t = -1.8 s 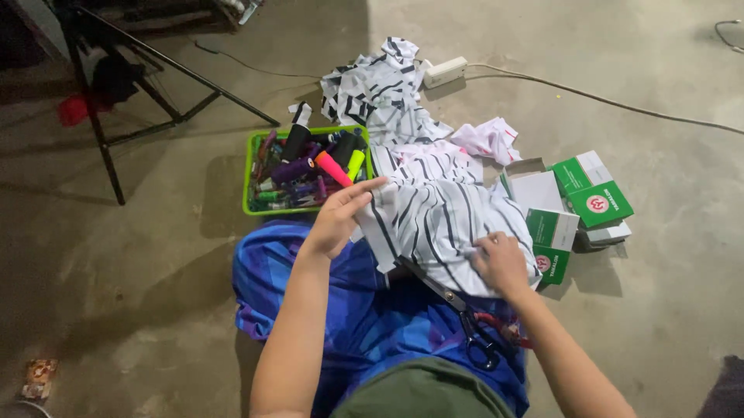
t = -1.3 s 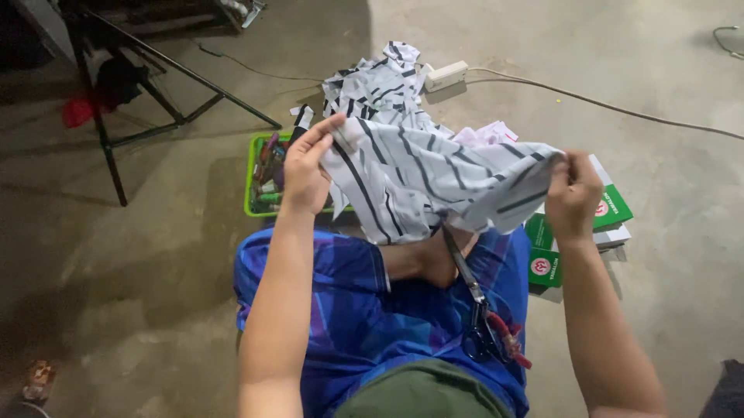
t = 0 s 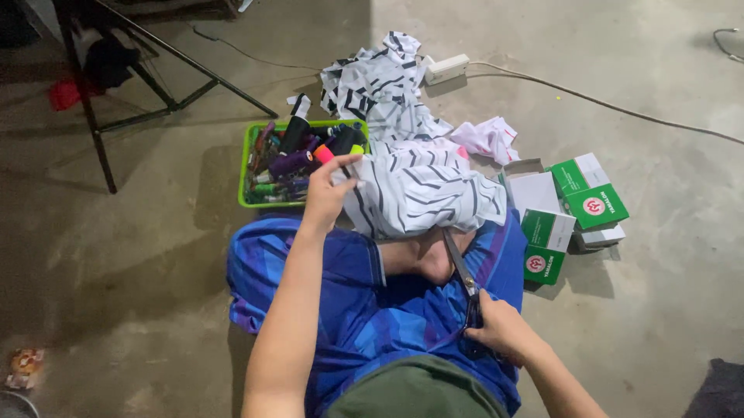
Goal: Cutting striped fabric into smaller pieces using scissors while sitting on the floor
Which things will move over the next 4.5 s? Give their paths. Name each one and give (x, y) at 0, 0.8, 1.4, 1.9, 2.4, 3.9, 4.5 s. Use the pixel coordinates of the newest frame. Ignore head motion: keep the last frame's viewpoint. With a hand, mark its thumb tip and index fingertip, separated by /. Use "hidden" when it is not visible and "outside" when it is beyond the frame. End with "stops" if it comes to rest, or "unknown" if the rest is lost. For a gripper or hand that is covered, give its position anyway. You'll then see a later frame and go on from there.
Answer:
large black scissors: (471, 290) (469, 322) (483, 345) (501, 312) (442, 292) (438, 293) (438, 296)
left hand: (358, 181)/(363, 159) (357, 226)/(358, 216) (363, 215)/(371, 194) (369, 206)/(379, 194) (376, 199)/(385, 182) (388, 196)/(394, 158) (397, 212)/(386, 152)
right hand: (466, 334)/(477, 299) (494, 351)/(474, 320) (491, 363)/(483, 351) (509, 363)/(492, 322) (444, 324)/(425, 299) (458, 335)/(423, 296) (446, 338)/(422, 297)

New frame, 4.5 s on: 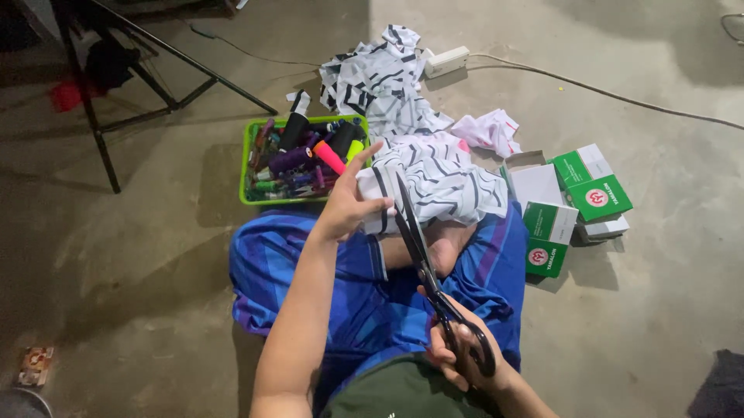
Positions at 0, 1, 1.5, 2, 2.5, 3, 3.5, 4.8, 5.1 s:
left hand: (394, 204)/(382, 143) (405, 222)/(395, 162) (404, 223)/(394, 161) (404, 224)/(394, 163) (396, 208)/(393, 158) (403, 220)/(389, 149) (406, 225)/(393, 154) (402, 226)/(381, 144) (401, 226)/(382, 143)
right hand: (444, 329)/(420, 289) (442, 338)/(435, 290) (438, 339)/(435, 290) (435, 341)/(436, 292) (440, 342)/(434, 292) (443, 346)/(435, 292) (438, 344)/(435, 293) (444, 347)/(434, 292) (436, 343)/(434, 291)

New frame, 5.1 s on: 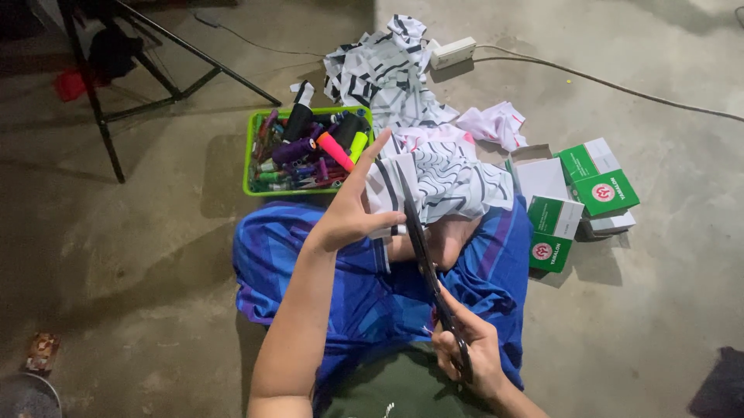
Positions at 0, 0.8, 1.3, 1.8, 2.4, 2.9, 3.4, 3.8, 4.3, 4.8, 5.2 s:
white fabric with black stripes: (439, 183) (434, 186) (439, 186) (438, 190) (436, 194) (432, 189) stops
large black scissors: (434, 286) (426, 282) (435, 287) (435, 288) (431, 282) (457, 292) (450, 292) (445, 295) stops
left hand: (408, 217)/(389, 133) (389, 185)/(394, 149) (408, 215)/(383, 130) (412, 222)/(390, 135) (395, 198)/(393, 147) (406, 233)/(407, 218) (425, 271)/(424, 253) (417, 258)/(422, 255) (372, 231)/(377, 227) (383, 240)/(385, 234) (382, 240)/(384, 236)
right hand: (440, 335)/(439, 283) (436, 334)/(434, 286) (449, 334)/(437, 283) (439, 332)/(439, 282) (439, 329)/(439, 279) (456, 327)/(452, 280) (459, 320)/(461, 284) (475, 264)/(450, 278) (442, 277)/(429, 246) (454, 273)/(448, 244) (452, 289)/(438, 274)

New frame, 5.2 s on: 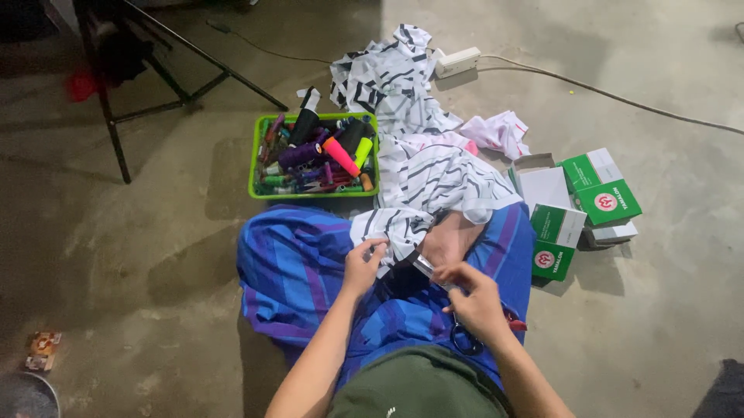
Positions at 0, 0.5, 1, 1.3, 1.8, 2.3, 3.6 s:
left hand: (384, 245)/(387, 241) (382, 245)/(387, 244) (384, 247)/(392, 247) (382, 256)/(390, 282) (436, 295)/(443, 304) (453, 309)/(469, 285) (465, 328)/(439, 274)
right hand: (454, 294)/(440, 279) (468, 345)/(445, 329) (426, 313)/(413, 315) (440, 294)/(428, 317) (450, 287)/(446, 247) (421, 306)/(412, 259) (416, 263)/(420, 243)

